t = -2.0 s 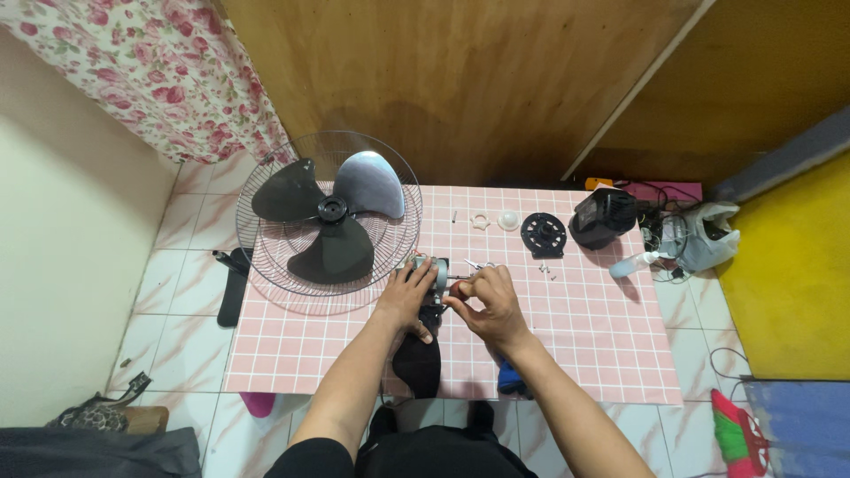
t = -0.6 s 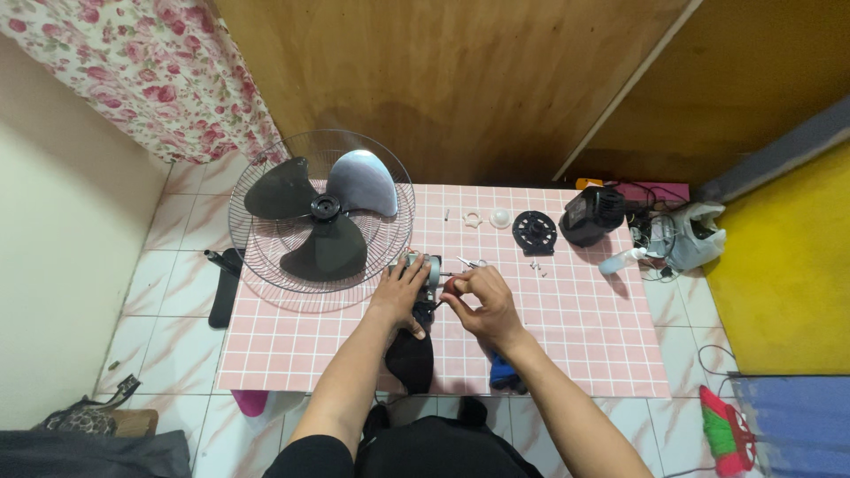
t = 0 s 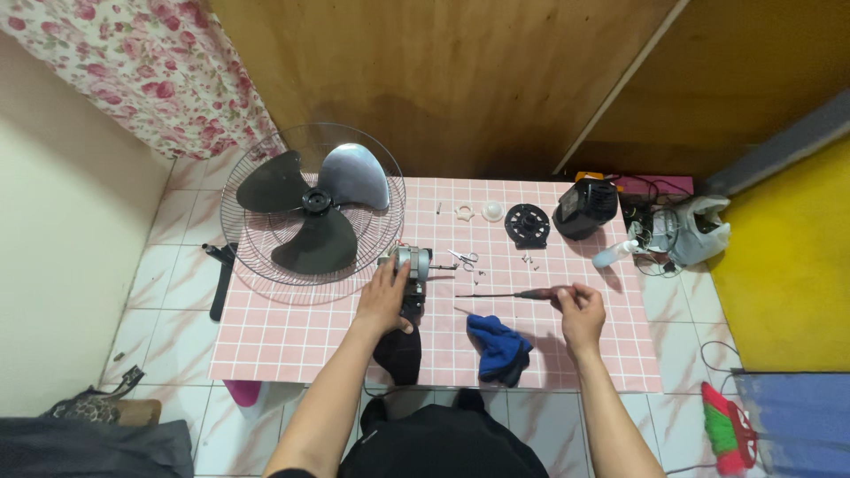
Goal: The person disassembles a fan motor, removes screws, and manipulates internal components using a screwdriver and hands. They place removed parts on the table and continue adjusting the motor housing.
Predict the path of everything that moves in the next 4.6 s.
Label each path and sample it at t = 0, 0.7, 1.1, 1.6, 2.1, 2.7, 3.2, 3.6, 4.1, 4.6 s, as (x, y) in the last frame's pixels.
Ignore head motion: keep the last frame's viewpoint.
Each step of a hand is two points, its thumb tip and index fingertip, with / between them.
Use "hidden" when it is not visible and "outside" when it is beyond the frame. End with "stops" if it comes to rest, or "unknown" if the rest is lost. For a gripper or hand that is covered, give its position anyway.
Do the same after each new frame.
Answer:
red-handled screwdriver: (522, 295) (514, 303) (515, 305) (521, 306) (511, 311) stops
left hand: (408, 333)/(405, 259) (424, 324)/(410, 299) (426, 326)/(399, 294) (399, 311)/(377, 287) (395, 294)/(397, 289) (384, 293)/(381, 294) (376, 296)/(376, 294) (373, 291)/(374, 290) (374, 288)/(379, 288) (373, 289)/(373, 282)
right hand: (562, 291)/(573, 286) (553, 293)/(552, 295) (551, 293)/(560, 298) (541, 292)/(559, 287) (435, 305)/(440, 303) (406, 306)/(417, 301) (390, 295)/(390, 292) (385, 291)/(390, 292) (383, 289)/(387, 292) (382, 288)/(386, 286)

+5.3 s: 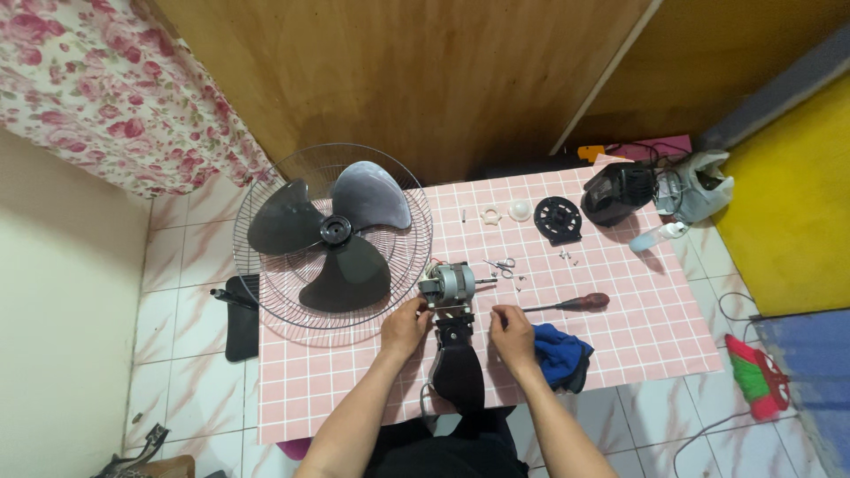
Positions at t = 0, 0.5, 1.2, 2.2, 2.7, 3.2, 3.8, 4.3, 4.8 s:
small metal screw: (522, 278) (522, 278) (522, 278) (531, 275) (529, 278) (535, 287) (548, 315) stops
left hand: (429, 314)/(423, 305) (447, 318)/(438, 296) (513, 324)/(504, 292) (513, 327)/(505, 302) (508, 338)/(499, 317) (534, 319)/(525, 306) (553, 320)/(545, 311) (557, 319)/(552, 313) (562, 318)/(557, 310)
right hand: (495, 313)/(497, 309) (528, 300)/(530, 296) (590, 312)/(590, 297) (540, 278)/(538, 274) (536, 277)/(536, 276) (554, 284)/(546, 281) (564, 314)/(561, 310) stops

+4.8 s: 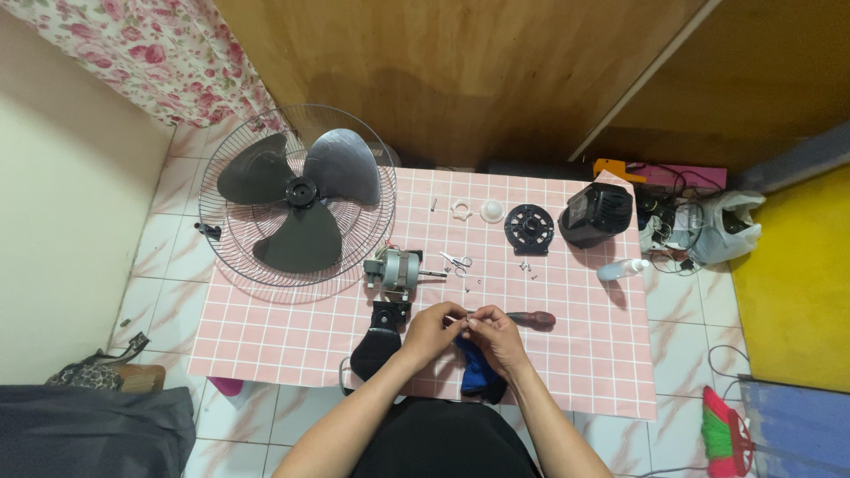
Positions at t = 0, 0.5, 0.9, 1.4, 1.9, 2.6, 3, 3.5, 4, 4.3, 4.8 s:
small metal screw: (466, 319) (464, 319) (484, 293) hidden hidden hidden (473, 286) stops
small metal screw: (467, 291) (467, 291) (467, 291) (467, 291) (471, 294) (476, 298) (447, 311) (394, 308) (357, 295) hidden hidden
left hand: (464, 323)/(464, 314) (461, 328)/(460, 315) (452, 331)/(441, 329) (440, 328)/(427, 334) (425, 328)/(414, 335) (360, 291)/(360, 284) (367, 286)/(370, 280) (362, 280)/(364, 285) stops
right hand: (472, 321)/(475, 316) (471, 321)/(471, 319) (483, 295)/(485, 292) (478, 288)/(479, 286) (467, 291)/(465, 290) (463, 297)/(463, 290) (451, 315)/(450, 310) (399, 312)/(398, 309) (365, 300)/(365, 296) (359, 300)/(360, 297) (358, 298)/(359, 294)

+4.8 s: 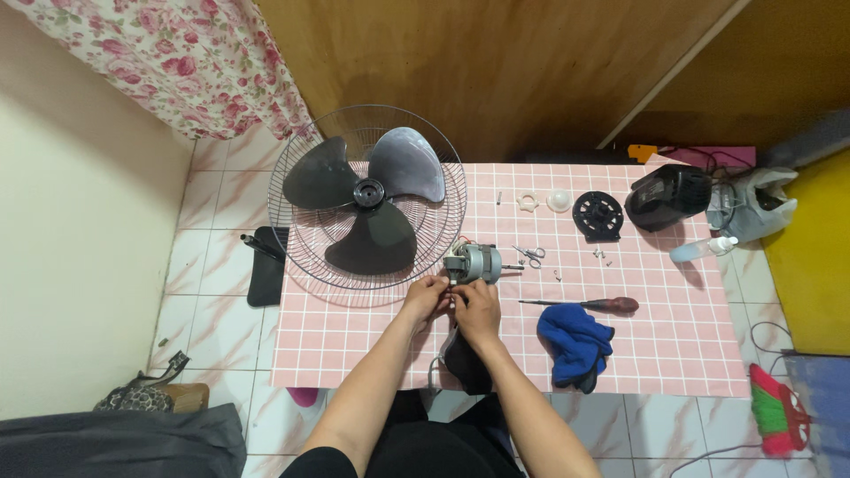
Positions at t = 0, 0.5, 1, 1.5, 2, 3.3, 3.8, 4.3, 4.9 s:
right hand: (455, 295)/(455, 291) (449, 291)/(452, 288) (448, 291)/(452, 289) (452, 292)/(457, 291) (452, 292)/(455, 291) (594, 308)/(602, 300) (597, 305)/(600, 300) (554, 293)/(554, 276) (461, 313)/(467, 302)

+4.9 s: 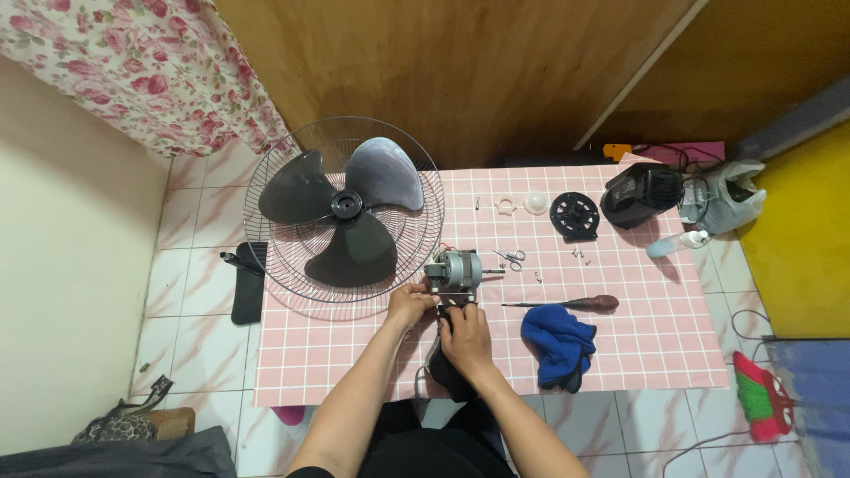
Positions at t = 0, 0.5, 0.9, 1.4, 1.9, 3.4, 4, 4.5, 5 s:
fan motor with black neck mount: (456, 307) (456, 307) (456, 307) (456, 307) (456, 307) (454, 308) (463, 308) (468, 304) (476, 308)
left hand: (437, 298)/(427, 288) (438, 297)/(430, 288) (438, 294)/(434, 290) (437, 297)/(425, 289) (437, 297)/(424, 288) (436, 284)/(438, 292) (441, 278)/(442, 280) (444, 269)/(447, 274) (462, 267)/(454, 275)
right hand: (443, 321)/(449, 310) (442, 322)/(449, 310) (442, 322)/(449, 311) (442, 322)/(448, 311) (442, 322)/(448, 312) (432, 330)/(481, 317) (446, 331)/(481, 317) (459, 322)/(483, 315) (476, 319)/(484, 325)

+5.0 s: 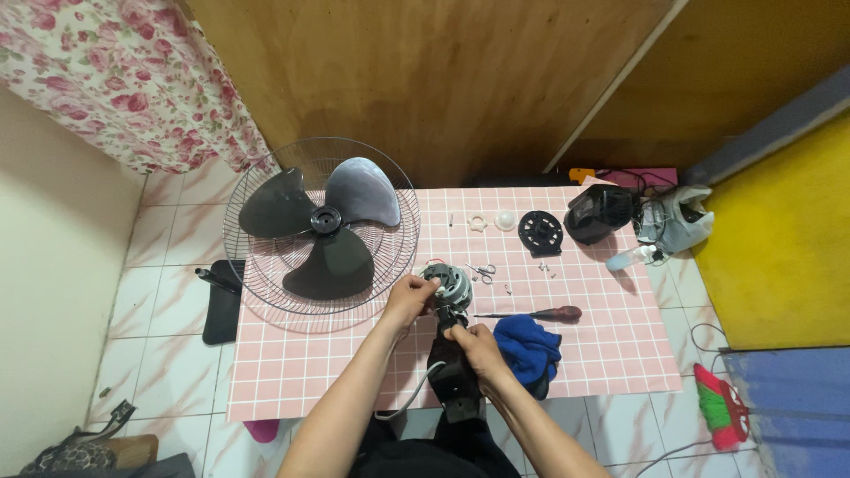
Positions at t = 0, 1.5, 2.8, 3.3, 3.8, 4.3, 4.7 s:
red-handled screwdriver: (531, 315) (531, 315) (531, 315) (531, 315) (538, 308) (545, 278) (553, 242)
fan motor with black neck mount: (450, 320) (486, 304) (484, 285) (482, 279) stops
left hand: (437, 281)/(430, 289) (477, 288)/(472, 253) (470, 272)/(465, 249) (470, 267)/(465, 246) stops
right hand: (450, 331)/(458, 337) (493, 298)/(482, 313) (490, 266)/(486, 280) (492, 259)/(478, 279) (553, 300)/(552, 285) (577, 282)/(571, 272) (581, 228)/(585, 215)

